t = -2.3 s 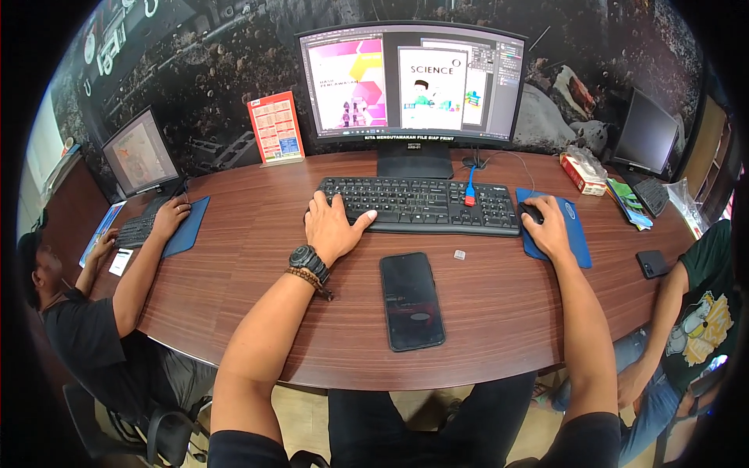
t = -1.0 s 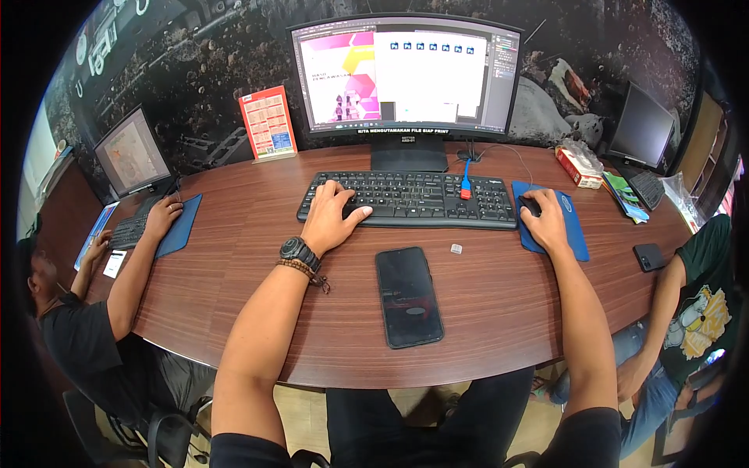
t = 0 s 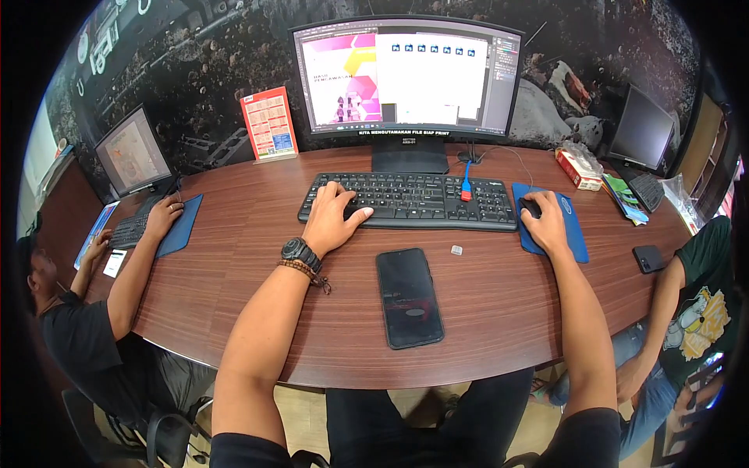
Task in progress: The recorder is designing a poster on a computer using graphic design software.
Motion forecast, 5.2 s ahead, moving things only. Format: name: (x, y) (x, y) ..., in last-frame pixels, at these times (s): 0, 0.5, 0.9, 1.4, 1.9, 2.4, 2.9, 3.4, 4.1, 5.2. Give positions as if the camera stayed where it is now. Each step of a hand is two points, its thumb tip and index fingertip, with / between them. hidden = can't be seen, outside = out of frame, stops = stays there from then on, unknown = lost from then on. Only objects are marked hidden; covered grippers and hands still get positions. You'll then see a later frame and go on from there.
left hand: (369, 212)/(353, 195) (369, 211)/(352, 194) (370, 211)/(353, 195) (373, 211)/(348, 192) (371, 211)/(346, 191) (372, 212)/(359, 194) (395, 227)/(389, 201) (362, 213)/(333, 188) (368, 214)/(333, 185) (368, 205)/(336, 191)

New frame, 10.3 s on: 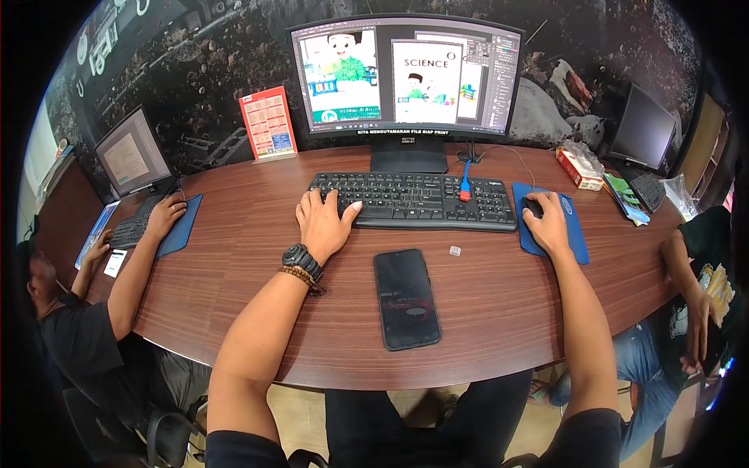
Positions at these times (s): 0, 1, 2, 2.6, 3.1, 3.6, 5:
left hand: (357, 205)/(333, 191) (359, 206)/(335, 192) (352, 205)/(328, 198) (353, 207)/(328, 205) (362, 210)/(349, 195) stops

